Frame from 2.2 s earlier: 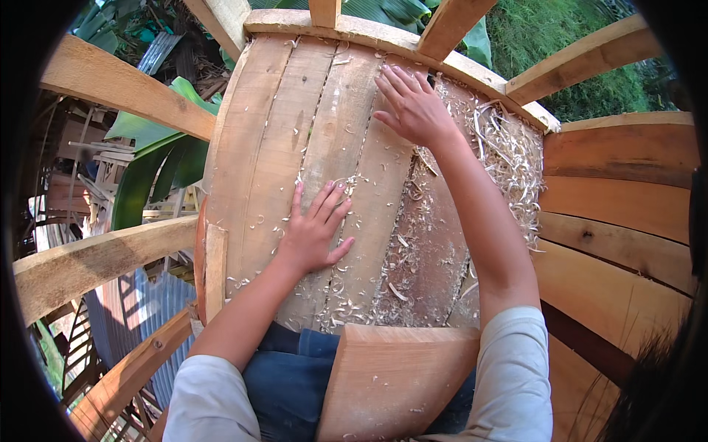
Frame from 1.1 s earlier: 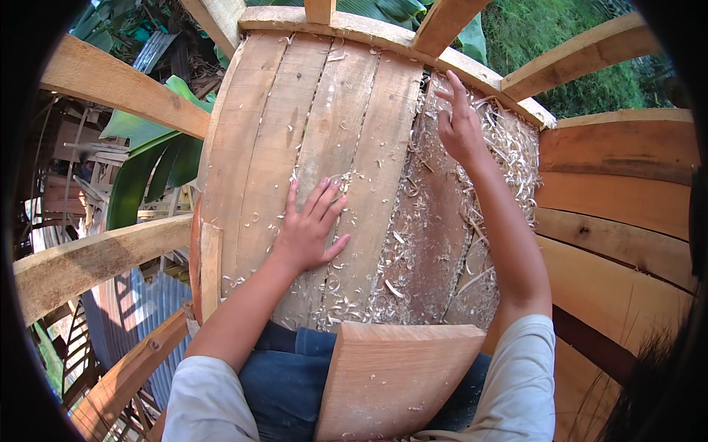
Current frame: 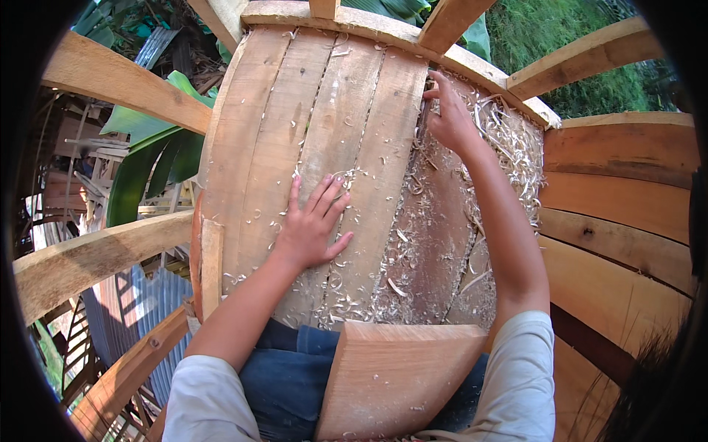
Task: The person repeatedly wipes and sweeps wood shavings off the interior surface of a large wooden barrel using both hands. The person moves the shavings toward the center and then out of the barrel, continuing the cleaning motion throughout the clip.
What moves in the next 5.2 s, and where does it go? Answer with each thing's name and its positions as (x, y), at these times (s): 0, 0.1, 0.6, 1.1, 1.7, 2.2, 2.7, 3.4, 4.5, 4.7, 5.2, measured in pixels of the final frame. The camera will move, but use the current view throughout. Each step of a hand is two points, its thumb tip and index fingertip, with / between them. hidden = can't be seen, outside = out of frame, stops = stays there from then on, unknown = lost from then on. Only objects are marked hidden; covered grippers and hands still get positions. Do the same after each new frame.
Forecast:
pile of curly wood shavings: (512, 152) (512, 152) (512, 152) (512, 152) (512, 152) (512, 152) (512, 152) (511, 153) (497, 172) (497, 172) (483, 179)
right hand: (437, 111)/(430, 70) (439, 111)/(435, 71) (439, 162)/(435, 157) (428, 126)/(427, 115) (436, 97)/(440, 96) (427, 92)/(429, 101) (437, 89)/(440, 80) (455, 119)/(440, 93) (415, 192)/(416, 171) (419, 225)/(417, 214) (413, 239)/(406, 227)

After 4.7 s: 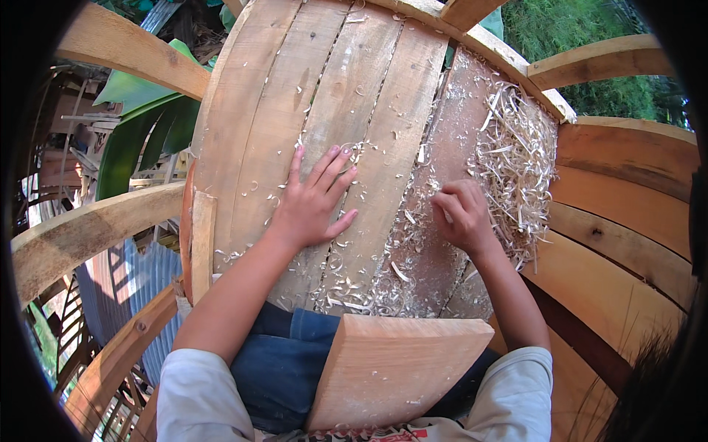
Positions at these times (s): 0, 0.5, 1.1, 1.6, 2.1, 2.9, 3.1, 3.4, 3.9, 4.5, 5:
pile of curly wood shavings: (515, 164) (501, 165) (503, 154) (520, 148) (523, 153) (526, 170) stops
left hand: (351, 210)/(352, 170) (357, 209)/(356, 168) (355, 210)/(353, 168) (351, 212)/(351, 170) (351, 212)/(351, 169) (455, 110)/(453, 71) (458, 102)/(454, 64) (442, 87)/(438, 58) (438, 84)/(441, 55) (451, 84)/(452, 55) (431, 86)/(433, 47)
right hand: (427, 207)/(426, 195) (420, 222)/(413, 208) (431, 205)/(421, 197) (439, 160)/(443, 157) (437, 116)/(449, 101) (454, 167)/(476, 142) (453, 166)/(473, 140) (451, 165)/(471, 139) unknown

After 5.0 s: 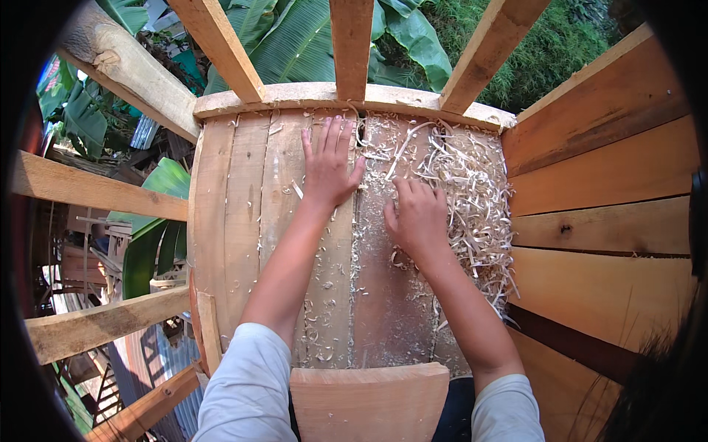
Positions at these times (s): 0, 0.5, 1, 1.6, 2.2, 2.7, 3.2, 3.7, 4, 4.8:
pile of curly wood shavings: (473, 201) (473, 201) (473, 201) (473, 201) (471, 200) (488, 210) (502, 233) (492, 246) (492, 255) (492, 255)
left hand: (362, 158)/(350, 122) (359, 153)/(353, 135) (361, 154)/(354, 132) (356, 155)/(356, 142) (363, 158)/(363, 138) (364, 157)/(352, 131) (425, 215)/(436, 186) (399, 187)/(405, 155) (350, 206)/(353, 170) (386, 175)/(379, 149)
right hand: (391, 207)/(399, 180) (378, 163)/(372, 135) (368, 154)/(361, 129) (386, 159)/(377, 128) (373, 179)/(377, 151) (435, 193)/(450, 167) (471, 236)/(483, 206) (428, 202)/(449, 179) (386, 169)/(404, 143) (418, 229)/(430, 201)

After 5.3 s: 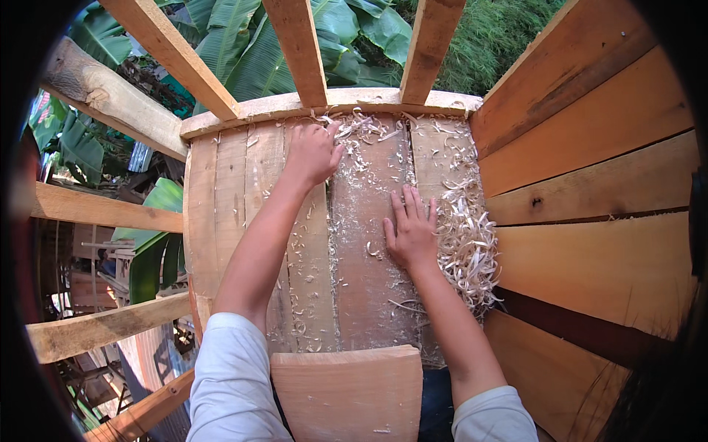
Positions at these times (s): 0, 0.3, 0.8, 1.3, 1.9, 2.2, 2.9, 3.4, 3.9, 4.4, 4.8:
left hand: (341, 147)/(335, 125) (339, 149)/(334, 131) (334, 141)/(331, 137) (318, 149)/(311, 142) (336, 167)/(328, 129) (345, 160)/(341, 124) (303, 201)/(272, 173) (341, 159)/(321, 132) (330, 197)/(322, 169) (323, 147)/(321, 132) (322, 148)/(324, 130)

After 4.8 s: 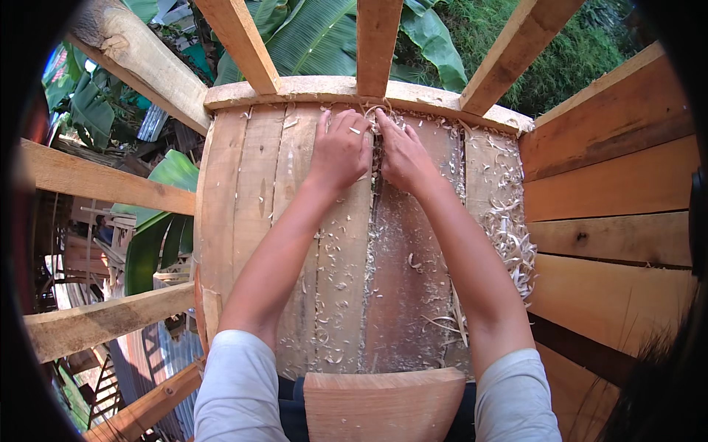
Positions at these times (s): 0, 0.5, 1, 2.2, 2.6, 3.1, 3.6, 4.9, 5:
pile of curly wood shavings: (509, 248) (509, 248) (509, 248) (509, 248) (509, 248) (509, 248) (509, 248) (490, 213) (488, 212)
left hand: (367, 142)/(371, 123) (359, 144)/(361, 128) (362, 140)/(367, 133) (386, 140)/(365, 111) (384, 143)/(376, 142) (413, 124)/(395, 91) (331, 235)/(317, 190) (336, 222)/(325, 187) (335, 222)/(324, 187)
right hand: (392, 150)/(383, 105) (391, 148)/(390, 99) (383, 155)/(383, 129) (415, 245)/(428, 210) (411, 242)/(425, 209) (409, 242)/(423, 209) (408, 241)/(421, 209) (484, 290)/(495, 277) (478, 296)/(487, 283)

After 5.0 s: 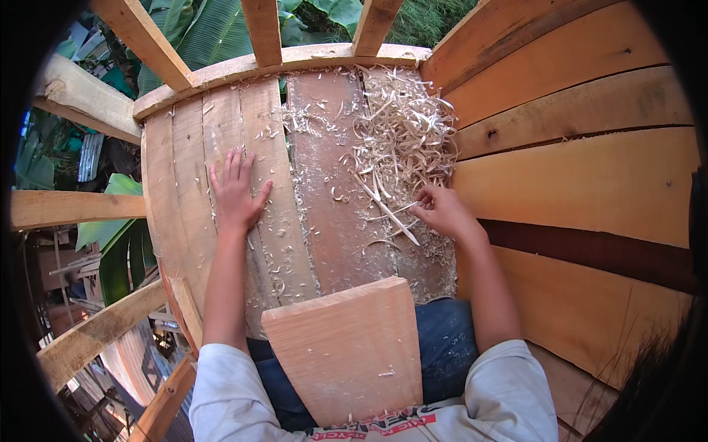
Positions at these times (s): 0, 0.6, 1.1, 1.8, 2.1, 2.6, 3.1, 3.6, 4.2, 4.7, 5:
pile of curly wood shavings: (404, 138) (406, 143) (404, 143) (397, 139) (401, 134) (389, 137) (382, 166) (407, 148) (399, 146) (400, 144) (374, 142)
right hand: (415, 215)/(422, 202) (433, 245)/(439, 242) (391, 225)/(391, 202) (347, 212)/(336, 187) (326, 214)/(314, 195) (347, 213)/(334, 202) (341, 90)/(326, 67) (360, 238)/(378, 232) (376, 204)/(378, 200) (377, 211)/(376, 210) (327, 241)/(316, 236)

